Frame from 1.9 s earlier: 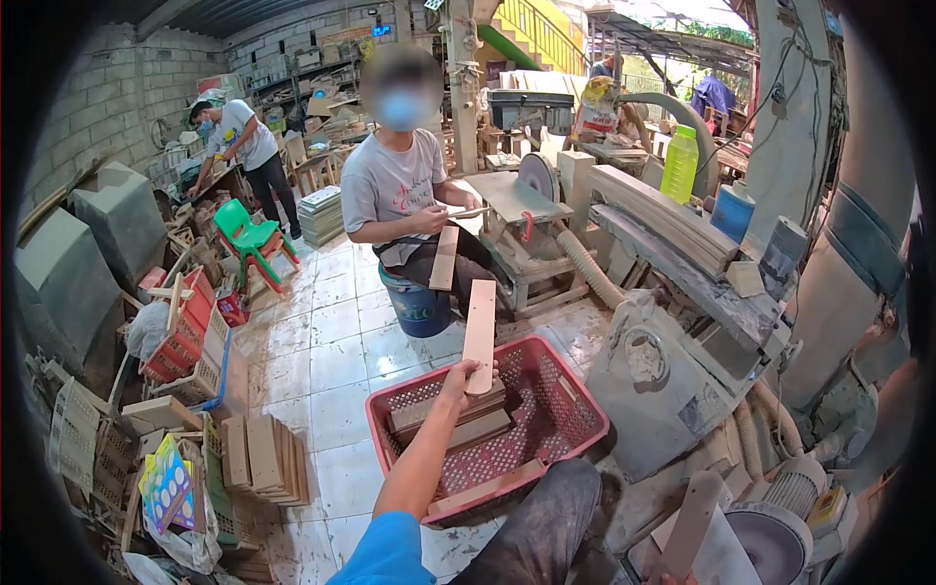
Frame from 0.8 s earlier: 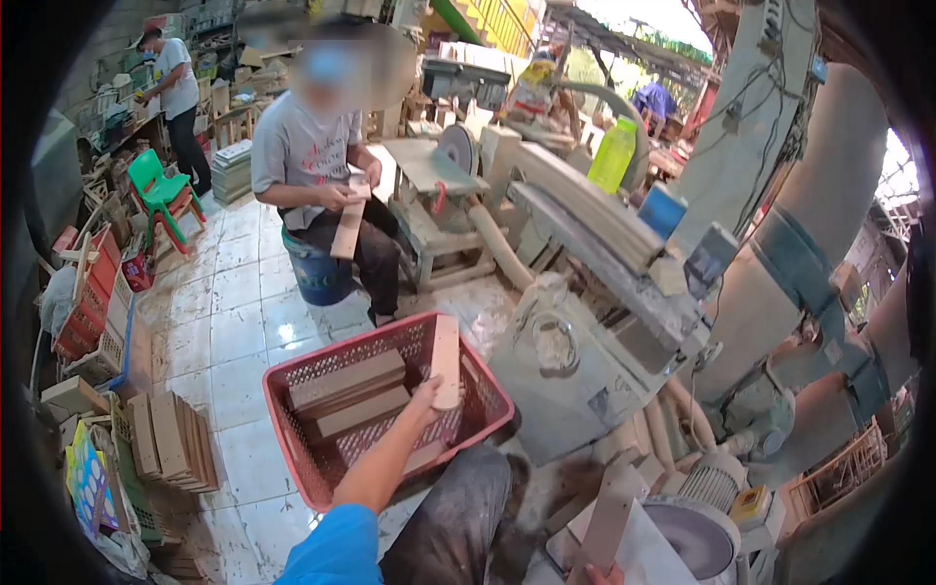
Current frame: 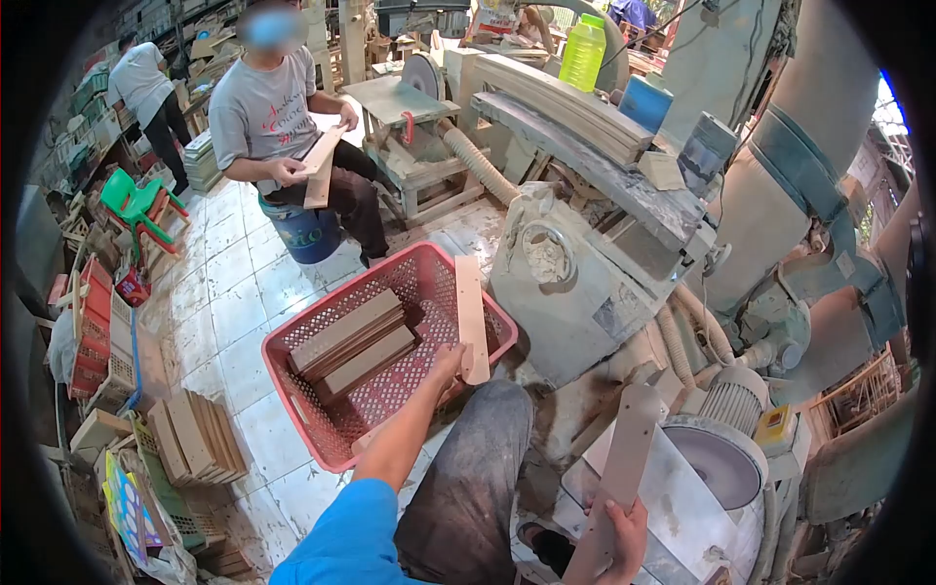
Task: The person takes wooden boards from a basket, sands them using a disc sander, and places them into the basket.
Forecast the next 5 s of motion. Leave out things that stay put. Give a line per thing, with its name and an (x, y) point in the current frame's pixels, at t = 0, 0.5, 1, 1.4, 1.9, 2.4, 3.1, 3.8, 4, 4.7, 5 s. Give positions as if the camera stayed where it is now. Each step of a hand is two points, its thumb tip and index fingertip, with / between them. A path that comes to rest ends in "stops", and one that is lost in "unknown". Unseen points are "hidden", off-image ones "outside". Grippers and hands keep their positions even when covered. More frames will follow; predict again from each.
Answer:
wooden board with rounded end and drilled holes: (619, 483) (594, 495) (533, 459) (414, 330) (422, 329) (428, 324) (430, 316) (634, 511) (627, 546) (620, 472) (624, 458)
left hand: (462, 348)/(460, 349) (568, 434)/(573, 430) (501, 384)/(510, 390) (389, 361)/(388, 358) (414, 354)/(420, 348) (424, 350)/(429, 345) (367, 332)/(373, 325) (644, 488)/(643, 487) (652, 531)/(660, 493) (607, 492)/(639, 475) (611, 475)/(625, 438)
right hand: (609, 505)/(610, 490) (590, 517)/(580, 502) (566, 549)/(553, 529) (548, 499)/(540, 483) (516, 516)/(510, 503) (519, 513)/(513, 501) (542, 526)/(539, 512) (590, 581)/(625, 566) (571, 584)/(581, 578) (648, 518)/(673, 501) (634, 493)/(670, 486)

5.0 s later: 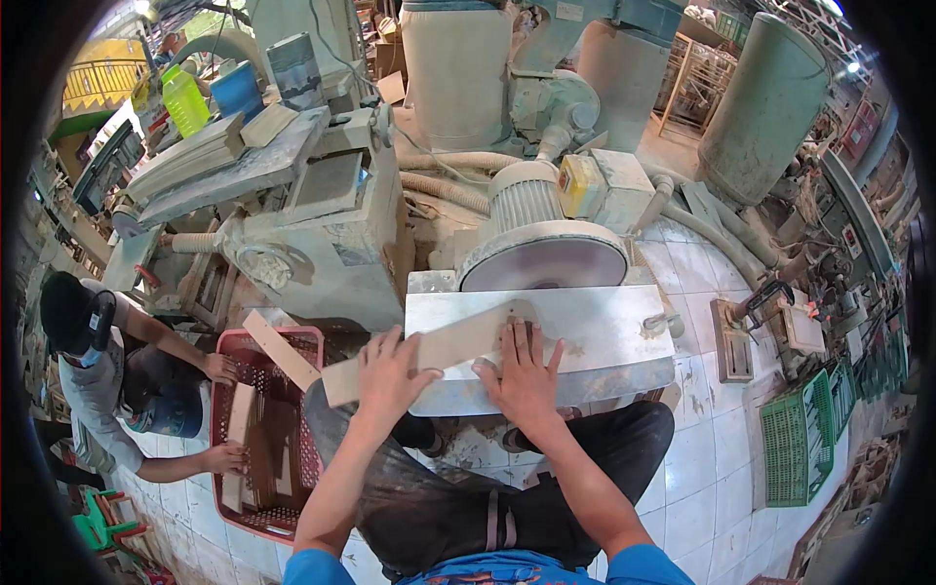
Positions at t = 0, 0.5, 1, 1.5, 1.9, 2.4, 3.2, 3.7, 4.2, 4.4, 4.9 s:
wooden board with rounded end and drilled holes: (431, 352) (434, 356) (474, 381) (498, 385) (438, 355) (443, 364) (527, 400) (475, 409) (430, 362) (439, 378) (512, 407)
left hand: (437, 374)/(414, 337) (431, 386)/(410, 358) (473, 452)/(460, 422) (506, 489)/(505, 444) (374, 410)/(388, 371) (403, 436)/(400, 399) (533, 516)/(540, 477) (418, 468)/(419, 459) (345, 391)/(349, 384) (358, 421)/(363, 415) (494, 513)/(502, 493)
right hand: (478, 367)/(511, 329) (472, 357)/(514, 315) (477, 357)/(519, 308) (488, 350)/(526, 309) (481, 363)/(517, 328) (468, 351)/(517, 317) (475, 346)/(519, 309) (494, 340)/(530, 333) (466, 342)/(514, 320) stops

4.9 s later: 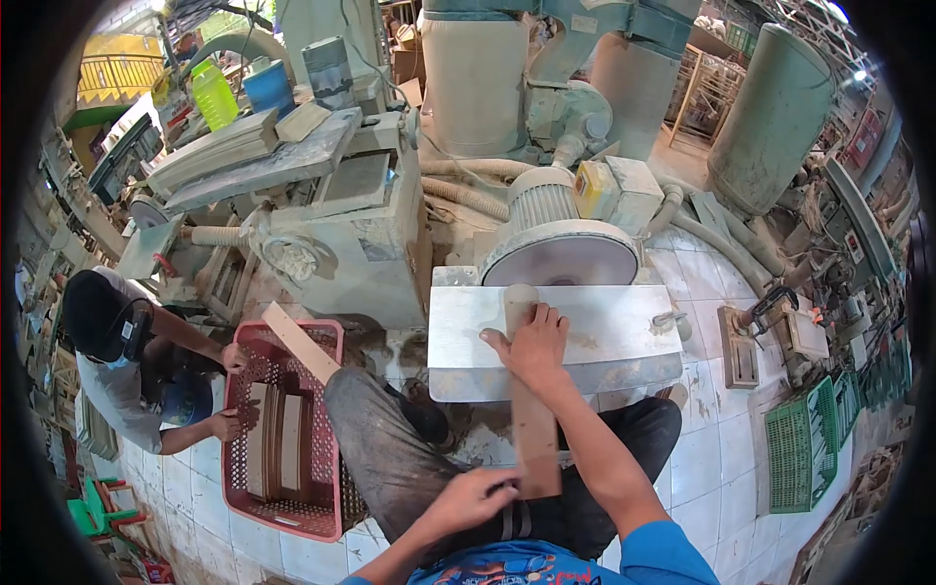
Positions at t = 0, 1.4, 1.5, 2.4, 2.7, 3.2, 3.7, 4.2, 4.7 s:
wooden board with rounded end and drilled holes: (531, 392) (518, 336) (516, 335) (508, 392) (524, 385) (568, 372) (587, 332) (575, 355) (508, 386)
left hand: (511, 494)/(519, 475) (334, 381)/(328, 375) (334, 378)/(330, 377) (460, 382)/(463, 361) (457, 369)/(468, 358) (496, 351)/(478, 319) (554, 367)/(540, 334) (554, 347)/(531, 315) (457, 331)/(443, 304)
right hand: (487, 335)/(534, 312) (518, 356)/(516, 324) (517, 357)/(515, 327) (491, 403)/(483, 373) (552, 435)/(566, 386) (599, 420)/(612, 385) (620, 371)/(623, 341) (591, 408)/(602, 383) (532, 449)/(545, 414)

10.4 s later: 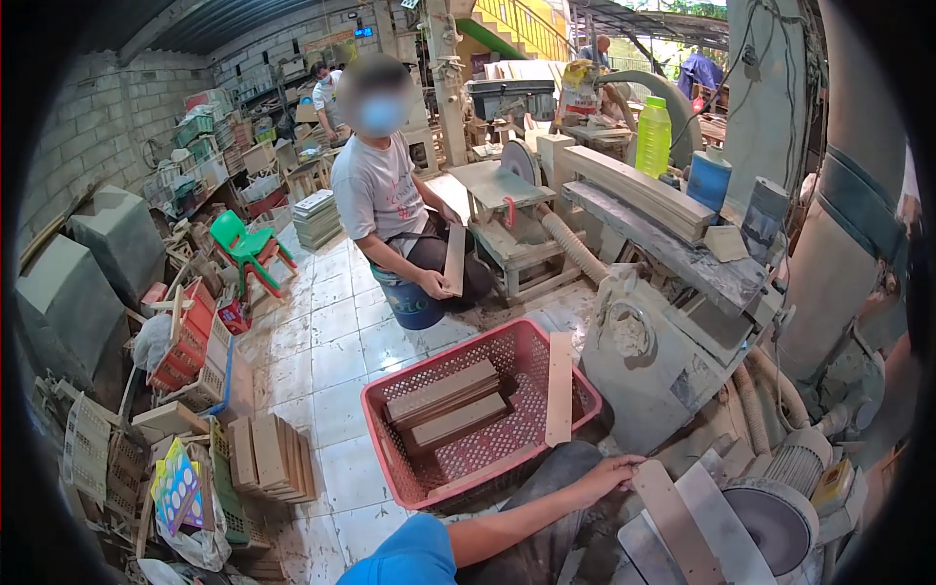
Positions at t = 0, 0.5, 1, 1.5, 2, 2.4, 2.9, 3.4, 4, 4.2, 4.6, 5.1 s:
wooden board with rounded end and drilled holes: (676, 527) (677, 527) (678, 528) (685, 526) (694, 486) (702, 483) (713, 499) (731, 525) (745, 550) (750, 557) (741, 548) (712, 535)

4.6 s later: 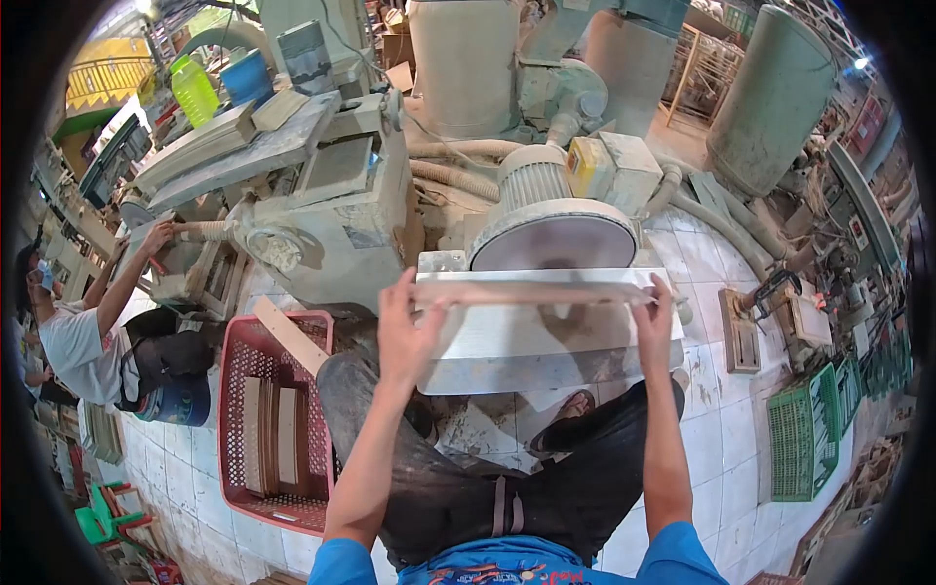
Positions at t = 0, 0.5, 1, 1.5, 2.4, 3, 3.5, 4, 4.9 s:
wooden board with rounded end and drilled holes: (534, 292) (498, 309) (444, 290) (450, 288) (534, 285) (583, 292) (534, 394) (541, 382) (539, 390)
left hand: (445, 304)/(415, 274) (398, 320)/(389, 303) (344, 294)/(344, 291) (361, 296)/(357, 288) (477, 303)/(461, 294) (510, 315)/(504, 302) (509, 482)/(512, 469) (536, 481)/(539, 475) (531, 491)/(539, 473)
right hand: (633, 302)/(649, 280) (587, 329)/(596, 301) (532, 309)/(538, 287) (542, 306)/(545, 286) (603, 291)/(625, 284) (651, 277)/(666, 279) (537, 316)/(552, 286) (517, 325)/(534, 298) (540, 311)/(530, 299)

